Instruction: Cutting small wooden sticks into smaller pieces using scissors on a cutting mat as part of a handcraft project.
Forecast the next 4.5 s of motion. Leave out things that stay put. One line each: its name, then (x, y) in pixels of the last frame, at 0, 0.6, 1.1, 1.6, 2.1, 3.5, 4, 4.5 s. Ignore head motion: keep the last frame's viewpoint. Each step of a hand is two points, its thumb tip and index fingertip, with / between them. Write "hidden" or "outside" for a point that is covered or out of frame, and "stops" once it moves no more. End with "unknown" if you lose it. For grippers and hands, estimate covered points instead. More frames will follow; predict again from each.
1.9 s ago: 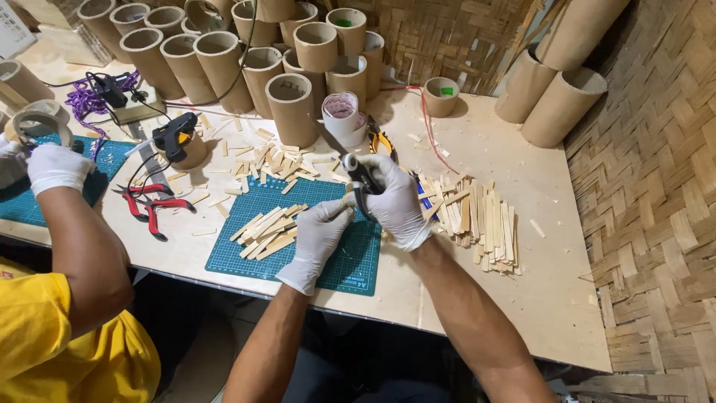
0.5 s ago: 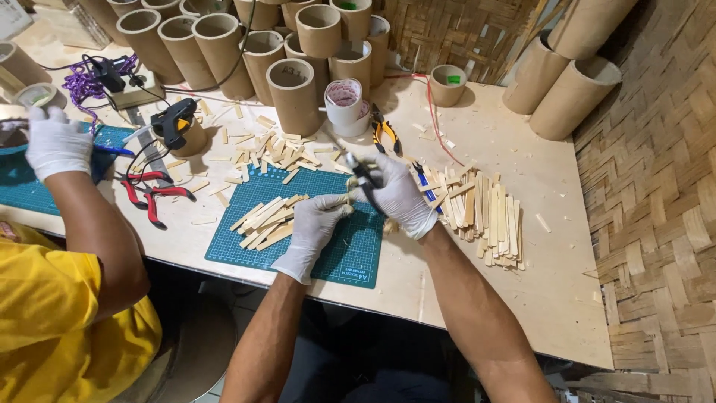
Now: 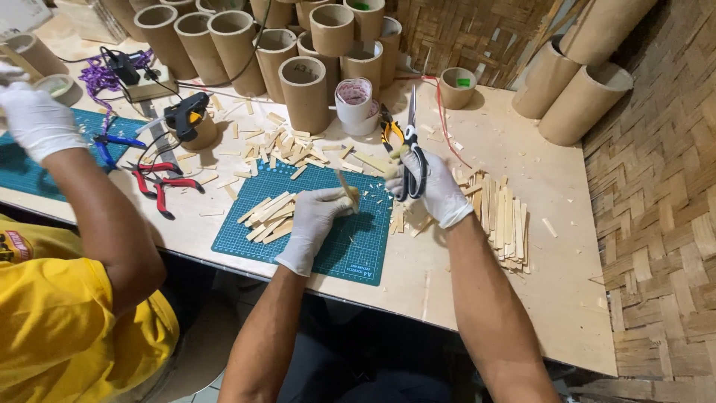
black and white scissors: (411, 143) (392, 146) (379, 174) (384, 169) (387, 173) (443, 228) (423, 235) (401, 223)
flat wooden stick: (347, 188) (331, 180) (361, 190) (368, 189) (373, 192) (373, 189) (376, 193) (378, 193)
left hand: (360, 200)/(354, 187) (351, 194)/(344, 183) (361, 198)/(361, 191) (373, 209)/(368, 198) (378, 212)/(379, 198) (368, 205)/(376, 205) stops
right hand: (399, 144)/(393, 155) (365, 184)/(376, 152) (357, 196)/(375, 167) (366, 200)/(378, 167) (370, 201)/(378, 173) (432, 249)/(434, 222) (416, 257)/(415, 238) (392, 244)/(394, 228)

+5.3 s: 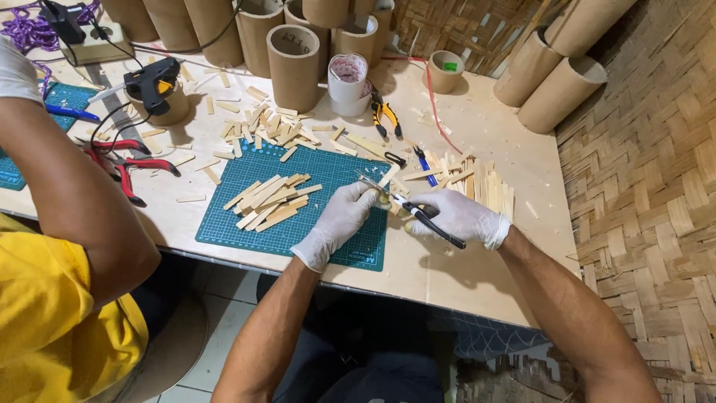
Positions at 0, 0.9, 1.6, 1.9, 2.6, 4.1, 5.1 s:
black and white scissors: (408, 207) (401, 206) (450, 183) (522, 155) (514, 178) (483, 155) (458, 163)
flat wooden stick: (386, 179) (382, 180) (368, 176) (288, 169) hidden hidden hidden
flat wooden stick: hidden hidden hidden hidden hidden (458, 167) (441, 179)
short wooden guide stick: hidden hidden hidden hidden (403, 170) (433, 168) hidden
left hand: (378, 192)/(386, 192) (379, 191)/(385, 199) (359, 176)/(369, 172) (283, 175)/(289, 166) (401, 177)/(406, 170) (443, 173)/(439, 176) (439, 192)/(437, 180)
right hand: (402, 228)/(398, 209) (398, 228)/(400, 219) (437, 199)/(438, 175) (505, 171)/(518, 154) (516, 197)/(512, 186) (455, 174)/(471, 153) (434, 185)/(454, 150)

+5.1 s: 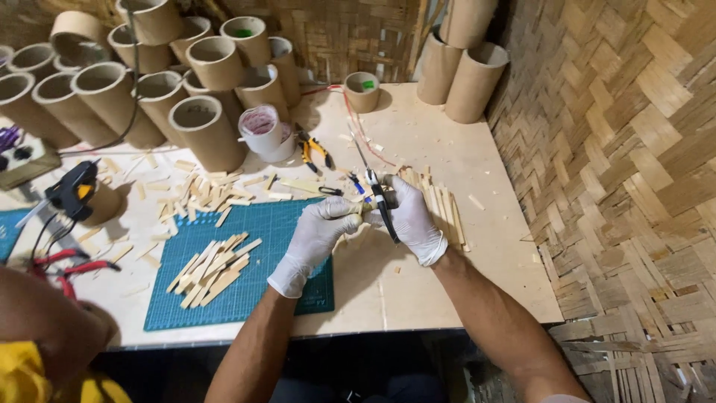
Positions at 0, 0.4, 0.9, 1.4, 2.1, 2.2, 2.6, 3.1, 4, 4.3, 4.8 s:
black and white scissors: (375, 187) (312, 206) (296, 214) (297, 215) (295, 226) (298, 221) (300, 219) (319, 208) (319, 207) (309, 214) (371, 155)
flat wooden stick: (364, 206) (306, 234) (297, 241) (296, 237) (294, 240) (292, 237) (294, 236) (304, 238) (314, 232) (307, 229) (306, 219)
left hand: (366, 220)/(362, 207) (307, 241)/(303, 231) (304, 248)/(298, 237) (306, 252)/(300, 241) (306, 244)/(296, 241) (306, 245)/(297, 242) (304, 243)/(298, 243) (297, 243)/(305, 236) (324, 242)/(328, 230) (316, 241)/(318, 233) (313, 231)/(318, 226)
right hand: (356, 216)/(369, 175) (306, 232)/(303, 199) (289, 245)/(289, 206) (288, 250)/(289, 203) (297, 248)/(298, 198) (289, 251)/(299, 194) (293, 248)/(302, 195) (302, 239)/(309, 203) (310, 235)/(312, 197) (301, 238)/(304, 197) (351, 182)/(357, 174)

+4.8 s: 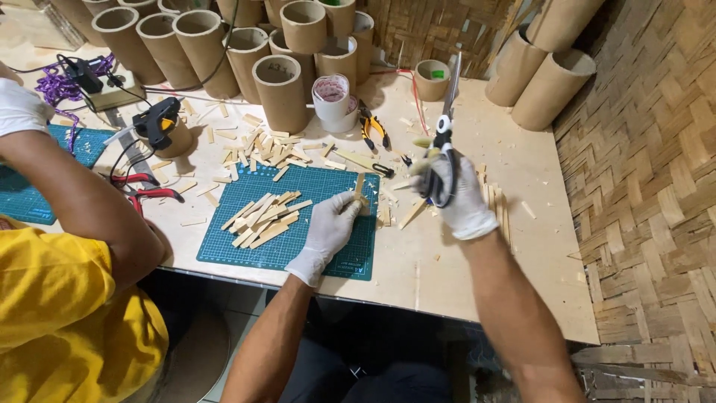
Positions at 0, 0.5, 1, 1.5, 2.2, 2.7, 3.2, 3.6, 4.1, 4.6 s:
black and white scissors: (444, 132) (435, 218) (416, 231) (382, 234) (375, 236) (378, 241) (378, 238) (376, 236) (474, 166) (499, 165)
flat wooden stick: (359, 188) (359, 190) (349, 200) (352, 208) (347, 211) (352, 217) (356, 217) (355, 235) (272, 203) hidden
left hand: (364, 201)/(369, 197) (355, 207)/(370, 213) (343, 215)/(354, 226) (346, 223)/(353, 239) (345, 231)/(350, 236) (350, 233)/(356, 239) (354, 234)/(359, 241) (356, 230)/(362, 237) (269, 207)/(273, 202) (268, 188)/(265, 184)
right hand: (419, 155)/(425, 149) (422, 243)/(422, 223) (406, 253)/(403, 229) (383, 260)/(377, 238) (374, 257)/(377, 247) (378, 265)/(384, 255) (374, 261)/(372, 253) (376, 258)/(379, 252) (461, 185)/(467, 162) (487, 186)/(503, 164)

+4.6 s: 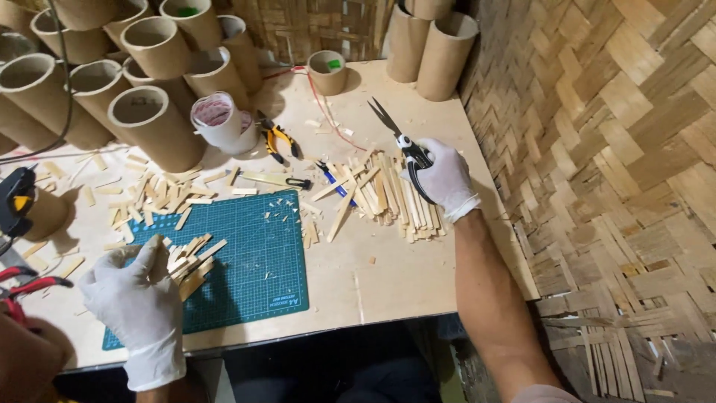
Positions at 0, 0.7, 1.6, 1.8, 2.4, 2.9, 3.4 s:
black and white scissors: (407, 149) (386, 177) (349, 179) (361, 175) (351, 175) (341, 180) (293, 201)
flat wooden stick: hidden (356, 177) (322, 183) (323, 180) (328, 187) (323, 191) (244, 234)
short wooden guide stick: hidden (315, 173) (298, 183) (300, 186) (325, 188) hidden hidden
left hand: (161, 243)/(156, 239) (321, 183)/(318, 171) (311, 183)/(307, 180) (312, 183)/(308, 184) (344, 193)/(341, 186) (346, 209)/(341, 192) (267, 239)/(254, 228)
right hand: (401, 172)/(411, 146) (399, 188)/(396, 175) (360, 192)/(364, 177) (365, 188)/(370, 174) (337, 202)/(342, 172) (324, 212)/(333, 172) (282, 238)/(287, 200)

